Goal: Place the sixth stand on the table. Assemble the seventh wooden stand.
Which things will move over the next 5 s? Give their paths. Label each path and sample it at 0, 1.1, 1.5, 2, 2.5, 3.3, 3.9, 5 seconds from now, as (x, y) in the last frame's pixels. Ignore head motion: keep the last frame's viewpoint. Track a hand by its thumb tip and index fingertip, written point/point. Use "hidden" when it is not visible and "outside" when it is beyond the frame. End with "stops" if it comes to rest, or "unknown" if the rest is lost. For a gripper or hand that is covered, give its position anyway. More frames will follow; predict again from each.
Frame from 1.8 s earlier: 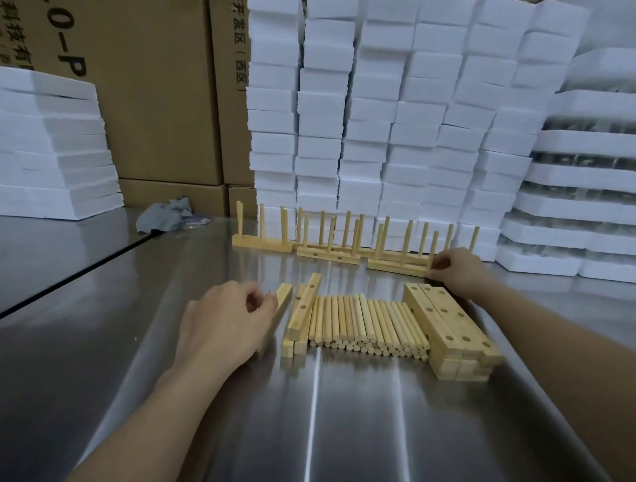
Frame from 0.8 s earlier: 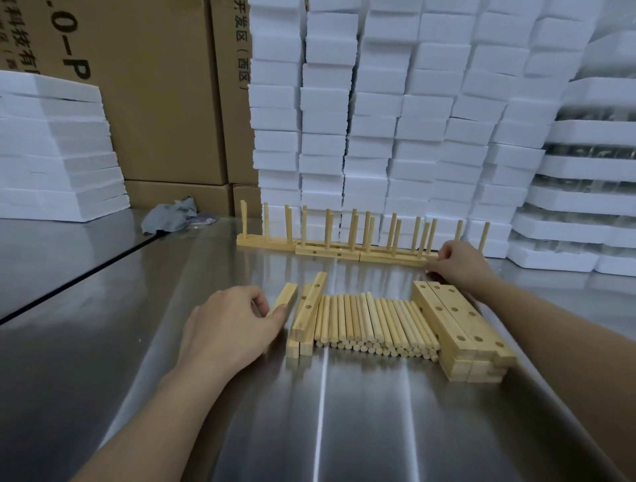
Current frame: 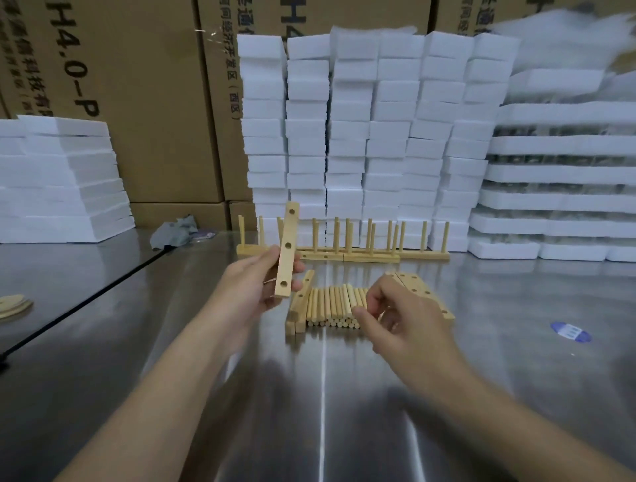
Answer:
wooden base bar with holes: (288, 248) (354, 349) stops
wooden dowel: hidden hidden hidden hidden (354, 270) (360, 262) (356, 277) (343, 307)
wooden dowel: hidden hidden hidden hidden (359, 265) (367, 256) (363, 271) (379, 283)
left hand: (279, 248)/(303, 260) (347, 304)/(347, 290) (360, 316)/(364, 291) (359, 287)/(360, 278) (321, 245)/(327, 244) (336, 246)/(339, 242) (358, 264)/(360, 262) (349, 264)/(365, 280)
right hand: (355, 308)/(368, 314) (379, 354)/(374, 328) (373, 355)/(371, 332) (372, 348)/(372, 330) (381, 290)/(383, 281) (388, 280)/(386, 286) (363, 303)/(366, 317) (377, 290)/(374, 301)

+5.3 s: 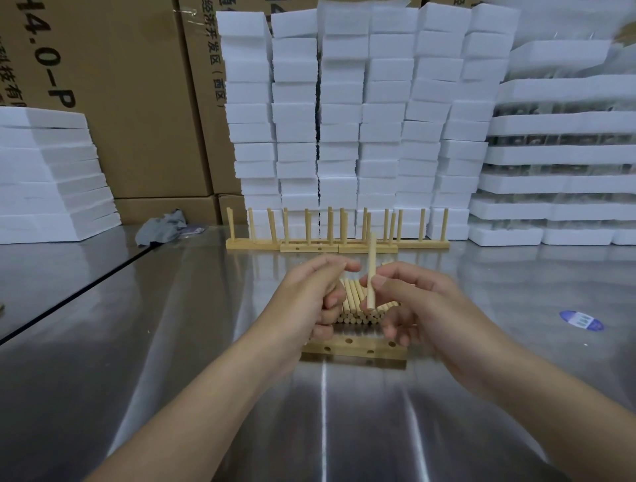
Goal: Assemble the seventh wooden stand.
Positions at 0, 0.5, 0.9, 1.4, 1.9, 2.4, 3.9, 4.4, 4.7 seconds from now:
wooden dowel: (329, 290) (317, 272) (313, 269) (315, 295) (324, 283) (325, 276) (403, 288) stops
wooden dowel: (372, 270) (348, 272) (348, 287) (347, 279) (344, 272) (354, 268) (423, 210) (429, 205) (428, 204)
left hand: (343, 260)/(361, 272) (352, 253)/(354, 258) (347, 252)/(348, 248) (334, 249)/(355, 255) (321, 245)/(346, 235) (319, 237)/(344, 224) (398, 315)/(402, 315) (406, 323)/(412, 323) (404, 325)/(405, 319)
right hand: (369, 278)/(364, 287) (349, 306)/(352, 321) (349, 320)/(351, 333) (346, 311)/(354, 327) (341, 312)/(339, 325) (350, 301)/(339, 312) (402, 251)/(397, 253) (405, 245)/(399, 242) (406, 247)/(408, 243)

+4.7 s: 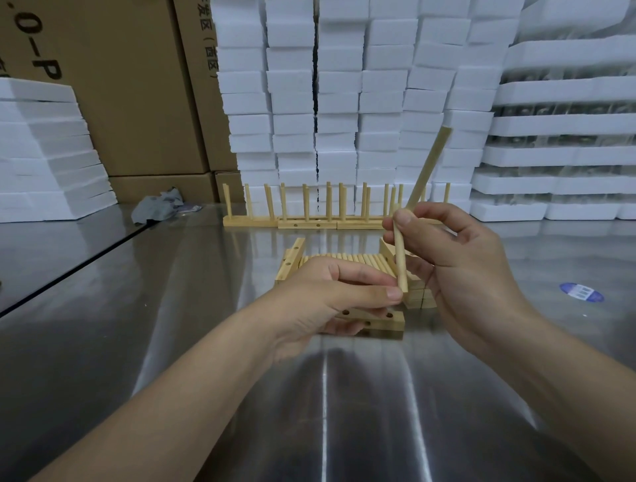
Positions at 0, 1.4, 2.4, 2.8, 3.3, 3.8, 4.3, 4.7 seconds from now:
wooden base bar with holes: (358, 317) (358, 317) (358, 317) (348, 324) (363, 320) (366, 320) (366, 320) (337, 345)
wooden dowel: (400, 254) (310, 223) (308, 281) (305, 279) (318, 288) (321, 288) (320, 288) (292, 293)
wooden dowel: (428, 169) (381, 224) (344, 316) (341, 316) (353, 198) (339, 242) (340, 252) (341, 243)
left hand: (401, 293)/(402, 288) (310, 231)/(326, 234) (315, 282)/(319, 271) (311, 281)/(315, 270) (321, 296)/(329, 287) (324, 297)/(331, 286) (324, 297)/(329, 288) (318, 288)/(317, 280)
right hand: (404, 214)/(407, 212) (374, 254)/(367, 268) (351, 292)/(402, 313) (355, 295)/(402, 317) (390, 214)/(385, 251) (368, 242)/(385, 279) (365, 249)/(383, 286) (369, 254)/(357, 268)

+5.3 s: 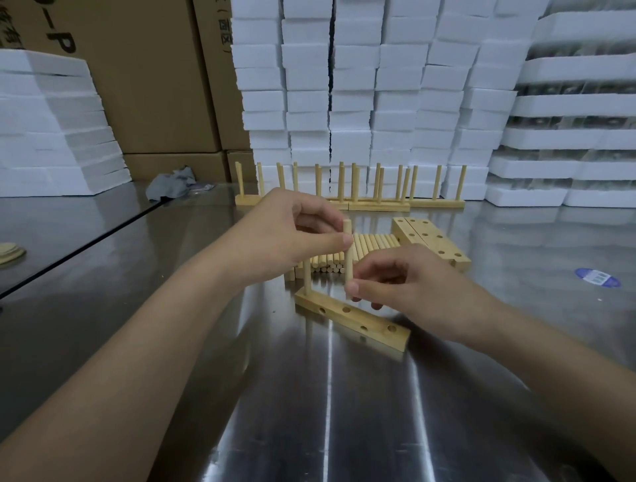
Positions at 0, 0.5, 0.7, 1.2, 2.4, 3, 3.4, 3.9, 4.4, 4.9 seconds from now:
wooden base bar with holes: (350, 318) (351, 313) (352, 308) (352, 304) (362, 296) stops
wooden dowel: (307, 272) (307, 272) (307, 272) (307, 272) (323, 284) (321, 267) stops
wooden dowel: (349, 258) (348, 269) (351, 267) (354, 264) (364, 267) (367, 261) stops
left hand: (349, 243)/(347, 235) (350, 254)/(348, 246) (355, 248)/(355, 249) (362, 232)/(356, 233) (337, 244)/(330, 256) (301, 193)/(316, 211) (321, 247)/(325, 230) (305, 264)/(306, 232) (322, 270)/(320, 229) (321, 262)/(323, 252)
right hand: (347, 286)/(350, 294) (346, 285)/(347, 299) (349, 286)/(349, 294) (346, 281)/(348, 283) (354, 251)/(377, 256) (396, 208)/(385, 218) (426, 200)/(404, 221) (416, 212)/(401, 225) (412, 219)/(398, 235) (403, 221)/(396, 240)

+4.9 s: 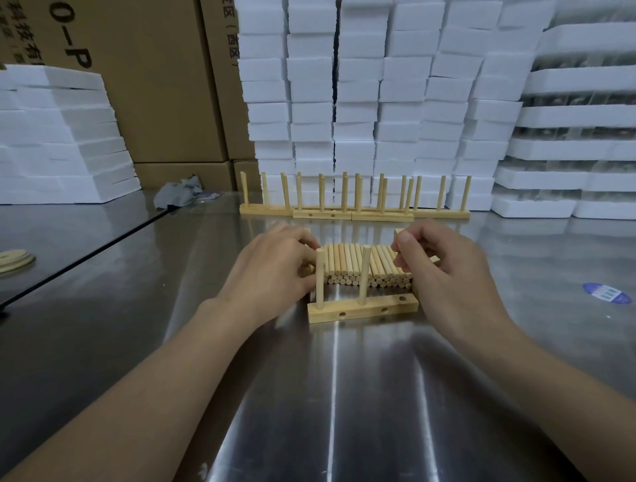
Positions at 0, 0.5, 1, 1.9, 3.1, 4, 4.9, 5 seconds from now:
wooden base bar with holes: (363, 308) (363, 308) (363, 308) (352, 309) (345, 311) (355, 315) stops
wooden dowel: (320, 278) (320, 278) (320, 278) (309, 294) (301, 294) (310, 294) hidden hidden
wooden dowel: (365, 274) (365, 274) (365, 274) (353, 276) (346, 277) (356, 281) stops
wooden dowel: hidden (314, 224) (359, 207) (399, 247) (386, 272) (403, 280) (404, 288) (401, 295)
left hand: (321, 273)/(323, 263) (304, 216)/(307, 210) (324, 181)/(338, 185) (361, 276)/(362, 272) (354, 274)/(355, 276) (363, 252)/(365, 268) (317, 241)/(326, 249) (333, 232)/(328, 254)
right hand: (402, 233)/(394, 253) (406, 233)/(396, 251) (397, 219)/(388, 219) (399, 248)/(400, 255) (386, 274)/(393, 280) (399, 245)/(391, 256) (375, 238)/(386, 267) (370, 239)/(382, 240)

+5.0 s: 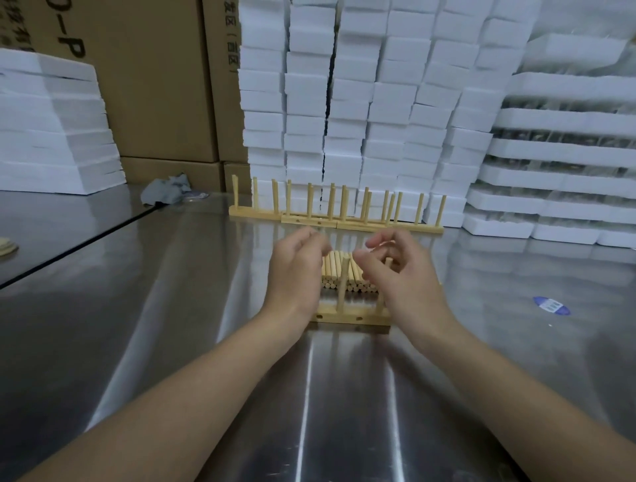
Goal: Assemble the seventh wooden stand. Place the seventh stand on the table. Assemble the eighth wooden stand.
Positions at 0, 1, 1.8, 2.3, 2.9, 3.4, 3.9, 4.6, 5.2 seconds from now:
wooden base bar with holes: (341, 315) (343, 314) (337, 295) (417, 178) (420, 227) stops
wooden dowel: hidden hidden (299, 255) (392, 147) (404, 209) (399, 207) stops
wooden dowel: (343, 283) (346, 282) (339, 260) (425, 151) (426, 211) (420, 210) stops
wooden dowel: (381, 298) hidden (381, 267) (457, 153) (448, 211) stops
wooden base bar with holes: (293, 256) (293, 256) (293, 256) (293, 256) (293, 256) (293, 256) (293, 256) (318, 209) (323, 240)
left hand: (323, 240)/(319, 259) (333, 236)/(310, 270) (261, 218)/(267, 248) (271, 228)/(274, 253) (282, 234)/(283, 259) (282, 236)/(282, 260) (285, 245)/(287, 254) (300, 220)/(307, 234) (288, 199)/(289, 256)
right hand: (356, 248)/(366, 250) (360, 257)/(384, 272) (358, 270)/(391, 294) (445, 160)/(455, 182) (442, 221)/(458, 231) (435, 218)/(452, 231) (447, 237)/(446, 240) (454, 201)/(454, 189) (360, 233)/(346, 231)

